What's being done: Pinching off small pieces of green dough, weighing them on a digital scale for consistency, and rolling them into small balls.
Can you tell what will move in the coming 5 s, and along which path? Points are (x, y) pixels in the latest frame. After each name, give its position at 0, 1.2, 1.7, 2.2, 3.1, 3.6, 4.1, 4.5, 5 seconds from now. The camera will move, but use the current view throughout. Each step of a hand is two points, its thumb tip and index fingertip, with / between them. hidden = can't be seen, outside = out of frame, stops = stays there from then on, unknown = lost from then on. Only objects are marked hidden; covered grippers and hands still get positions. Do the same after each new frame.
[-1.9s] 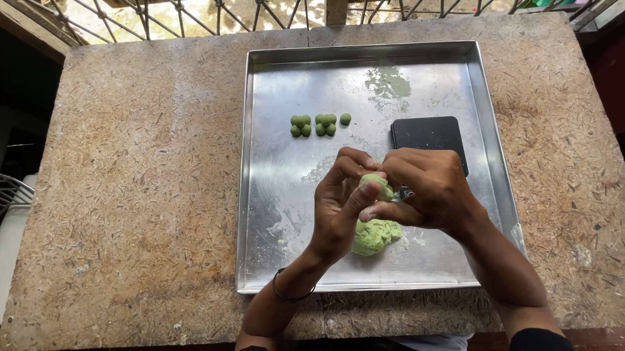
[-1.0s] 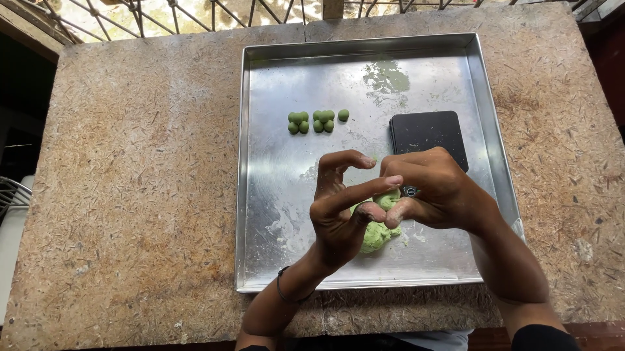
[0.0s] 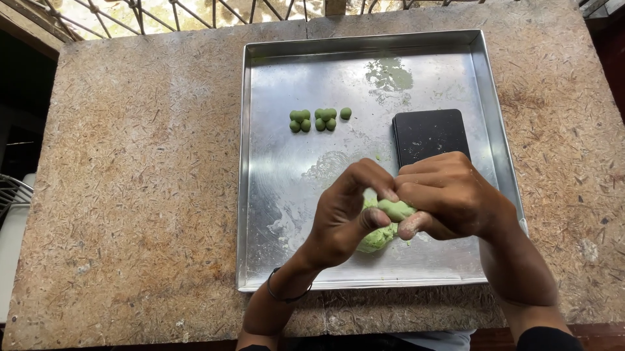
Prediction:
small piece of green dough: (395, 210) (404, 201) (373, 183) (361, 173) (370, 176) (375, 184) (379, 168) (379, 179) (383, 200)
left hand: (387, 214)/(387, 191) (414, 225)/(398, 184) (374, 193)/(375, 169) (353, 175)/(345, 163) (364, 185)/(359, 163) (356, 176)/(365, 163) (373, 177)/(371, 162) (379, 191)/(369, 174) (372, 228)/(354, 180)
right hand: (394, 237)/(408, 218) (409, 195)/(397, 208) (373, 207)/(376, 185) (359, 180)/(369, 174) (373, 196)/(376, 167) (377, 201)/(383, 173) (386, 174)/(385, 154) (390, 184)/(387, 168) (389, 208)/(384, 182)

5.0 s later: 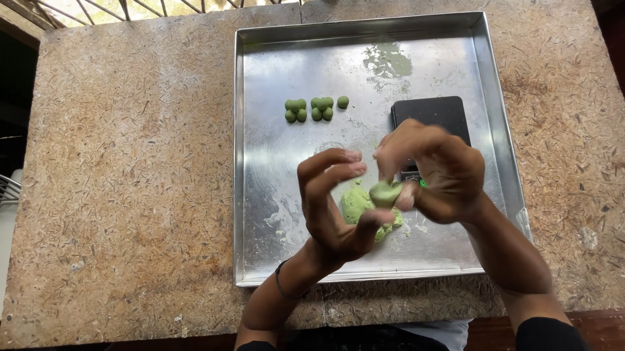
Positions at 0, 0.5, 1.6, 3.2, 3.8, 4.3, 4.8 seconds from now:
small piece of green dough: (386, 194) (317, 217) hidden hidden (389, 252) (379, 253) (396, 261)
left hand: (374, 224)/(355, 173) (244, 174)/(303, 131) (383, 158)/(390, 150) (402, 172)/(418, 146) (370, 181)/(429, 151) (343, 188)/(406, 126) (346, 233)/(401, 145)
right hand: (392, 203)/(386, 175) (322, 223)/(315, 209) (385, 199)/(380, 194) (407, 268)/(383, 158) (425, 236)/(387, 177) (398, 210)/(397, 161) (391, 343)/(400, 214)

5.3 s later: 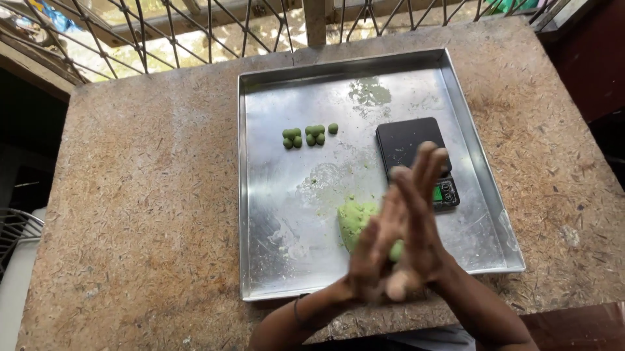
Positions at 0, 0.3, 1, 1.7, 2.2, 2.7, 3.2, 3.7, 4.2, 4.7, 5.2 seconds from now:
left hand: (369, 245)/(405, 172) (338, 193)/(389, 155) (392, 192)/(413, 168) (372, 204)/(391, 162) (355, 187)/(407, 159) (342, 189)/(391, 152) (397, 201)/(420, 173) (366, 199)/(398, 161) (347, 216)/(400, 170) (335, 212)/(390, 164) (345, 203)/(397, 165)
right hand: (400, 344)/(375, 211) (380, 331)/(355, 226) (394, 281)/(385, 173) (402, 328)/(357, 220) (378, 339)/(345, 236) (394, 275)/(390, 169) (393, 316)/(364, 204) outside/(346, 229) outside/(347, 286) outside/(364, 241) (383, 340)/(365, 210)

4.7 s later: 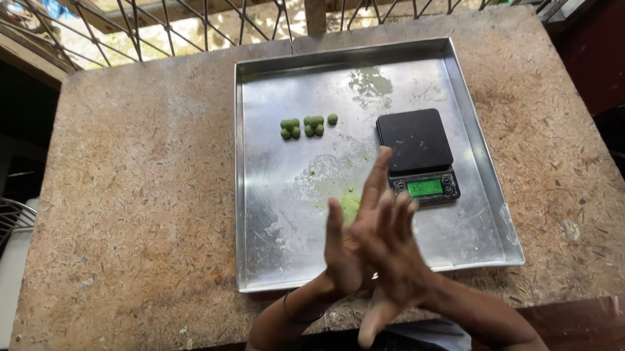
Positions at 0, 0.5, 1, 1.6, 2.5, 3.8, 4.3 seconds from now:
left hand: (330, 205)/(388, 155) (340, 195)/(395, 156) (342, 189)/(403, 156) (359, 193)/(394, 155) (338, 177)/(391, 144) (331, 170)/(387, 147) (341, 176)/(396, 153)
right hand: outside/(361, 234) (379, 335)/(361, 202) outside/(353, 218) (357, 338)/(337, 213) (396, 321)/(340, 217) (348, 314)/(324, 222) (353, 302)/(346, 191)

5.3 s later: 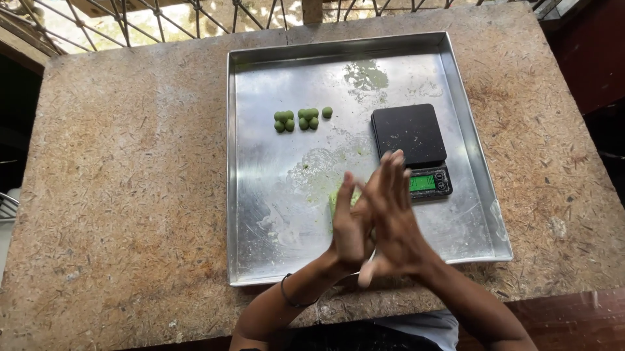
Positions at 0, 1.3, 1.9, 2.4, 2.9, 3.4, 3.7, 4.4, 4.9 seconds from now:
left hand: (352, 175)/(402, 158) (353, 178)/(407, 157) (344, 161)/(402, 151) (351, 179)/(403, 148) (346, 173)/(406, 151) (342, 178)/(392, 149) (331, 169)/(390, 142) (338, 171)/(380, 138) (339, 182)/(388, 150)
right hand: (365, 292)/(358, 184) (364, 264)/(345, 180) (361, 278)/(349, 166) (363, 305)/(343, 193) (365, 317)/(341, 215) (354, 295)/(338, 187) (355, 319)/(333, 226) (348, 291)/(341, 184) (356, 297)/(344, 182)

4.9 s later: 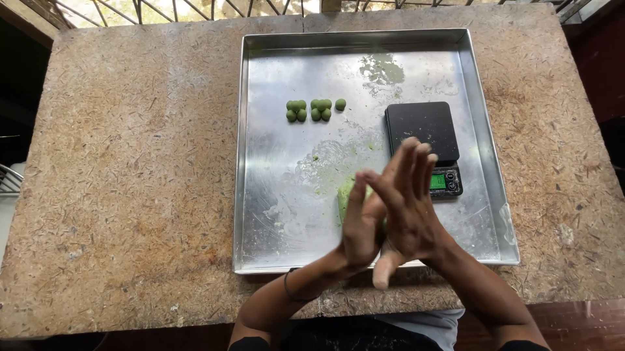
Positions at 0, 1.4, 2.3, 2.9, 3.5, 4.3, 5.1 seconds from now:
left hand: (357, 176)/(407, 146) (377, 163)/(437, 170) (382, 178)/(428, 157) (366, 156)/(430, 156) (403, 179)/(436, 163) (413, 207)/(418, 163) (377, 224)/(402, 156)
right hand: (368, 292)/(363, 176) (372, 342)/(332, 239) (390, 303)/(374, 187) (367, 307)/(349, 202) (398, 274)/(393, 163) (375, 289)/(358, 189) (374, 276)/(360, 176)

